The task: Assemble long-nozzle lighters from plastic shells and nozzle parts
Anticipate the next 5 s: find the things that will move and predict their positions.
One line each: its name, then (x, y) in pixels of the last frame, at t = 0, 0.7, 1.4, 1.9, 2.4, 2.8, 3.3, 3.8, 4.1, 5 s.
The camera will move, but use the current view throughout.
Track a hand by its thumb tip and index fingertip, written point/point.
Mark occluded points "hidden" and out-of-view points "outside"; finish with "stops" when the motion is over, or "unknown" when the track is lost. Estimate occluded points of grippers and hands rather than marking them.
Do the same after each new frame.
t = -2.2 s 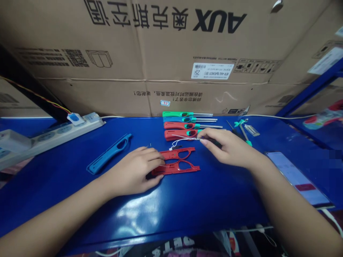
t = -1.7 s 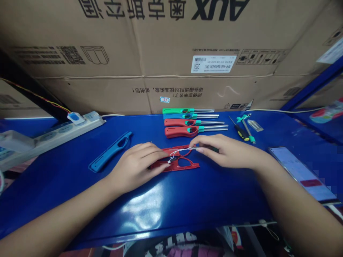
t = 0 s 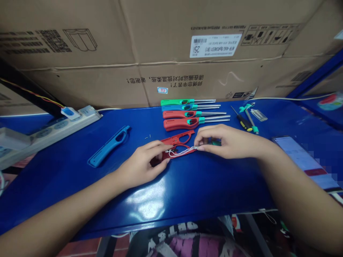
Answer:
red lighter shell half (base): (174, 152) (174, 154) (175, 157) (172, 160) (172, 160) (171, 160) (171, 160) (170, 161) stops
metal nozzle with white wires and green collar: (198, 148) (198, 148) (198, 154) (198, 158) stops
left hand: (168, 159)/(177, 148) (167, 159)/(176, 148) (167, 157)/(174, 154) (167, 158)/(174, 155) (168, 159)/(175, 157) (168, 158)/(174, 156) (168, 159)/(175, 155) (168, 159)/(175, 155) (168, 159)/(175, 155) (168, 161)/(175, 158)
right hand: (199, 148)/(196, 149) (199, 148)/(196, 150) (201, 157)/(200, 157) (201, 162)/(202, 162) (200, 158)/(204, 160) (192, 158)/(203, 159) (192, 160)/(186, 160) (186, 162)/(186, 161) (186, 163)/(182, 160) (184, 167)/(184, 162)

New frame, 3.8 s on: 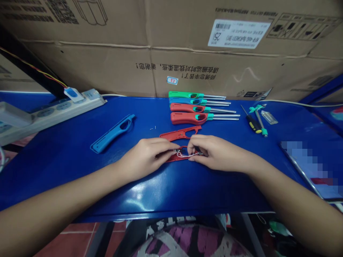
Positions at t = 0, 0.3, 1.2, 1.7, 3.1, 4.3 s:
left hand: (174, 153)/(182, 149) (174, 152)/(182, 149) (174, 154)/(181, 152) (174, 154)/(180, 152) (170, 160)/(174, 155) (171, 166)/(174, 161)
right hand: (191, 158)/(191, 156) (191, 158)/(187, 155) (189, 162)/(189, 158) (187, 158)/(185, 158) (186, 151)/(186, 154) (188, 151)/(190, 155)

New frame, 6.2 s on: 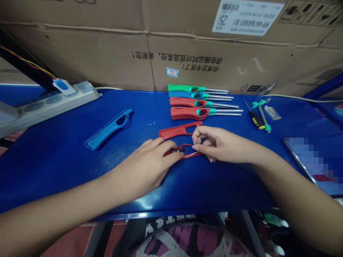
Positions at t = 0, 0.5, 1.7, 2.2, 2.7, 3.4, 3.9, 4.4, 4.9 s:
metal nozzle with white wires and green collar: (202, 153) (202, 153) (210, 152) stops
green plastic trigger: (255, 104) (255, 104) (257, 103) (261, 102) (264, 102) (241, 95) (203, 137) (192, 142) (188, 147)
left hand: (171, 162)/(184, 157) (169, 163)/(183, 158) (168, 160)/(185, 155) (167, 160)/(185, 157) (168, 159)/(185, 156) (172, 159)/(186, 156) (176, 158)/(183, 151) (174, 160)/(182, 150) (174, 160)/(179, 153)
right hand: (193, 148)/(197, 146) (196, 157)/(193, 158) (247, 101)/(244, 98) (254, 106)/(250, 107) (253, 107)/(256, 110) (235, 101)/(236, 92) (199, 136)/(195, 129) (201, 144)/(192, 138) (197, 146)/(196, 150)

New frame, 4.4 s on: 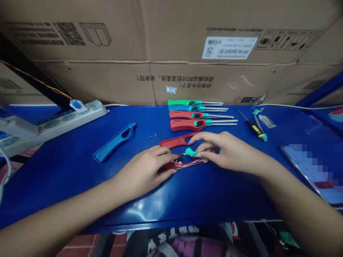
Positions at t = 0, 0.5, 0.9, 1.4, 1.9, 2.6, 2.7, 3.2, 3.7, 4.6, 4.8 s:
metal nozzle with white wires and green collar: (204, 160) (204, 160) (204, 160) hidden hidden (198, 156) (198, 156) (199, 156) (202, 156) stops
green plastic trigger: (190, 152) (187, 157) (184, 160) (181, 161) (180, 161) (180, 162) (181, 162) (182, 162) (184, 159) (184, 162) (184, 162)
left hand: (175, 169)/(182, 159) (174, 169)/(179, 163) (174, 169)/(179, 163) (174, 169)/(179, 162) (174, 170)/(178, 162) (180, 168)/(182, 162) (180, 166)/(182, 164) (179, 165)/(182, 163) (176, 162)/(180, 163) stops
right hand: (199, 154)/(190, 148) (196, 156)/(195, 159) (192, 160)/(190, 163) (192, 160)/(191, 165) (192, 164)/(191, 167) (187, 164)/(185, 157) (186, 166)/(184, 158) (187, 165)/(180, 159) (189, 164)/(185, 157) (185, 158)/(192, 159) (185, 159)/(192, 160)

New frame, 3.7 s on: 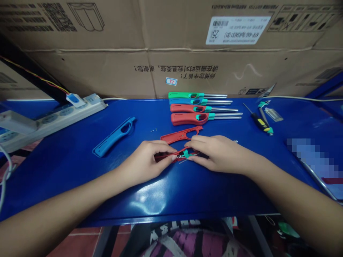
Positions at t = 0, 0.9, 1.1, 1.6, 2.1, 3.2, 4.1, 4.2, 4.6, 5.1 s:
red lighter shell half (base): (173, 156) (174, 157) (173, 157) (176, 158) (181, 156) (182, 157) (178, 159) stops
metal nozzle with white wires and green collar: (205, 151) (207, 152) (206, 152) (209, 153) (215, 153) (215, 153) (215, 153) (214, 153) (210, 155) (210, 155)
clear gas tank with valve: hidden hidden hidden hidden hidden (270, 91) (169, 142) (169, 142) (167, 142) (166, 145)
left hand: (177, 157)/(181, 158) (177, 156)/(182, 158) (177, 156)/(182, 159) (180, 165)/(183, 153) (174, 164)/(180, 149) (176, 162)/(180, 147) (178, 148)/(178, 148) (178, 147)/(177, 149) (176, 145)/(169, 151) (172, 144)/(169, 151)
right hand: (191, 158)/(187, 151) (187, 153)/(194, 154) (186, 153)/(194, 154) (188, 152)/(195, 152) (245, 101)/(244, 89) (253, 99)/(257, 99) (190, 162)/(189, 162) (189, 162)/(188, 163) (185, 156)/(192, 154) (184, 153)/(189, 150)

